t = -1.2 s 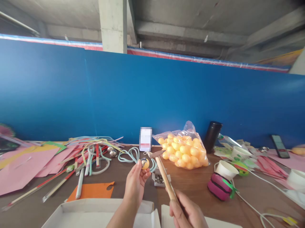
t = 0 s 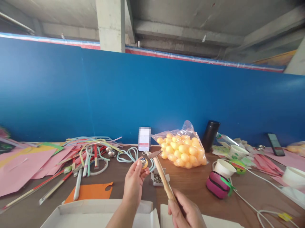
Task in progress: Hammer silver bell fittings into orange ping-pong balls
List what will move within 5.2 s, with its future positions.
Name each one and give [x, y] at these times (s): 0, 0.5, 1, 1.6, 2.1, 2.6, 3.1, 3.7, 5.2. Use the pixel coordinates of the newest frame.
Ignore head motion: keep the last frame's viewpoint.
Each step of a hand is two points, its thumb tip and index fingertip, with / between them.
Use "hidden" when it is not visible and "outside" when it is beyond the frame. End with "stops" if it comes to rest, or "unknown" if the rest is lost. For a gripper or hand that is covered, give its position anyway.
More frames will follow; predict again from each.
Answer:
right hand: [171, 198]/[165, 192] [169, 200]/[162, 195] [169, 199]/[162, 196] [170, 198]/[162, 195] [169, 198]/[162, 196] [169, 197]/[163, 197] [169, 196]/[162, 194] [169, 198]/[163, 201] [169, 200]/[163, 197]

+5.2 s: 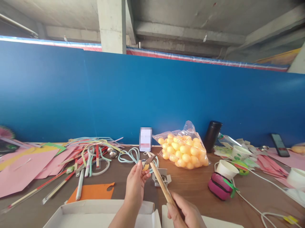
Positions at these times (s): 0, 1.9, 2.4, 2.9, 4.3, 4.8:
wooden-handled hammer: [163, 185] hidden hidden [162, 186] [173, 179] [190, 194]
left hand: [142, 161]/[143, 164] [140, 162]/[141, 164] [140, 162]/[139, 158] [140, 162]/[140, 157] [142, 163]/[142, 159] [143, 163]/[144, 159]

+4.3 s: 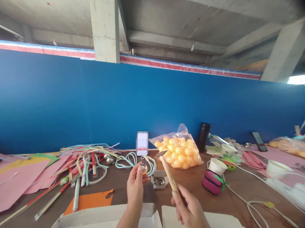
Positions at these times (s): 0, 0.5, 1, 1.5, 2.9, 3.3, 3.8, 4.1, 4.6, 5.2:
wooden-handled hammer: [172, 179] [188, 192] [202, 204] stops
orange ping-pong ball with silver studs: [143, 168] [145, 170] [145, 169] [145, 169] [146, 170] [146, 170] [147, 170] [147, 170] [148, 170] [154, 172]
left hand: [141, 166]/[141, 163] [142, 166]/[143, 163] [142, 167]/[143, 164] [142, 167]/[143, 163] [145, 167]/[143, 163] [145, 167]/[144, 163] [145, 167]/[144, 163] [145, 166]/[144, 163] [147, 167]/[147, 163] [151, 170]/[153, 164]

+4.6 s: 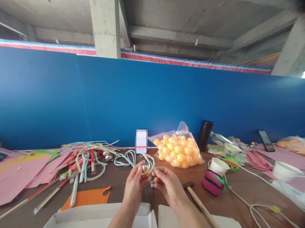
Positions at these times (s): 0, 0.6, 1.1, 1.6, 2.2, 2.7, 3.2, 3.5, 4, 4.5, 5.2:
orange ping-pong ball with silver studs: [145, 168] [150, 171] stops
left hand: [143, 166]/[144, 161] [147, 168]/[150, 163] stops

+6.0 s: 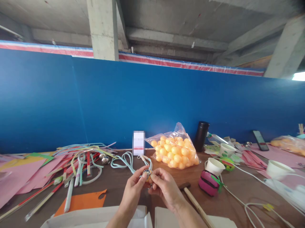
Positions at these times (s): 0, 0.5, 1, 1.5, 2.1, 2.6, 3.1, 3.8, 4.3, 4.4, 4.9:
left hand: [147, 173]/[150, 167] [148, 174]/[150, 168] [144, 171]/[148, 164] [145, 172]/[148, 164] [146, 173]/[149, 165] [142, 170]/[143, 164] [143, 170]/[144, 164] [142, 171]/[143, 166] [145, 172]/[147, 168] [145, 172]/[148, 168] [148, 172]/[149, 173]
right hand: [151, 173]/[153, 176] [151, 173]/[153, 178] [151, 172]/[152, 176] [152, 170]/[152, 177] [150, 172]/[152, 176] [155, 170]/[154, 174] [154, 171]/[153, 178] [153, 171]/[151, 172] [148, 178]/[149, 169] [149, 178]/[150, 168] [152, 173]/[150, 164]

